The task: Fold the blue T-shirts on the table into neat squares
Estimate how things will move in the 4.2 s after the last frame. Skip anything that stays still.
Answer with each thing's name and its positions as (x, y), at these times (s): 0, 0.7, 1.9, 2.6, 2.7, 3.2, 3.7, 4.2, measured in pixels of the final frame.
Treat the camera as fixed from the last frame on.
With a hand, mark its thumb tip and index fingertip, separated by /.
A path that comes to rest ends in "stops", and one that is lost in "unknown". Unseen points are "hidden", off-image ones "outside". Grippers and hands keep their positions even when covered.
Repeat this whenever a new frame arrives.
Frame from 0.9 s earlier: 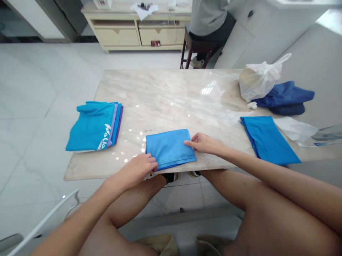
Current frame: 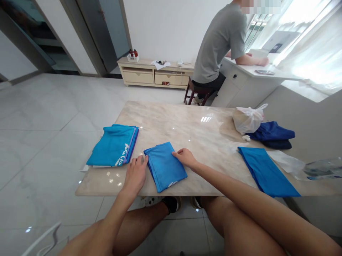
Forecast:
folded blue T-shirt: (165, 166) (166, 164) (265, 168) (268, 168) (267, 167) (270, 169) (259, 167) (261, 167)
left hand: (138, 168)/(147, 157) (144, 166)/(149, 157) (236, 178)/(232, 173) (274, 187)/(264, 186) (280, 188)/(269, 186) (275, 187)/(262, 185) (270, 186)/(261, 186) (271, 185)/(255, 184)
right hand: (173, 153)/(177, 155) (169, 149)/(170, 148) (278, 161)/(278, 163) (254, 162)/(254, 161) (257, 162)/(254, 161) (252, 163)/(247, 165) (267, 160)/(271, 162) (278, 156)/(276, 156)

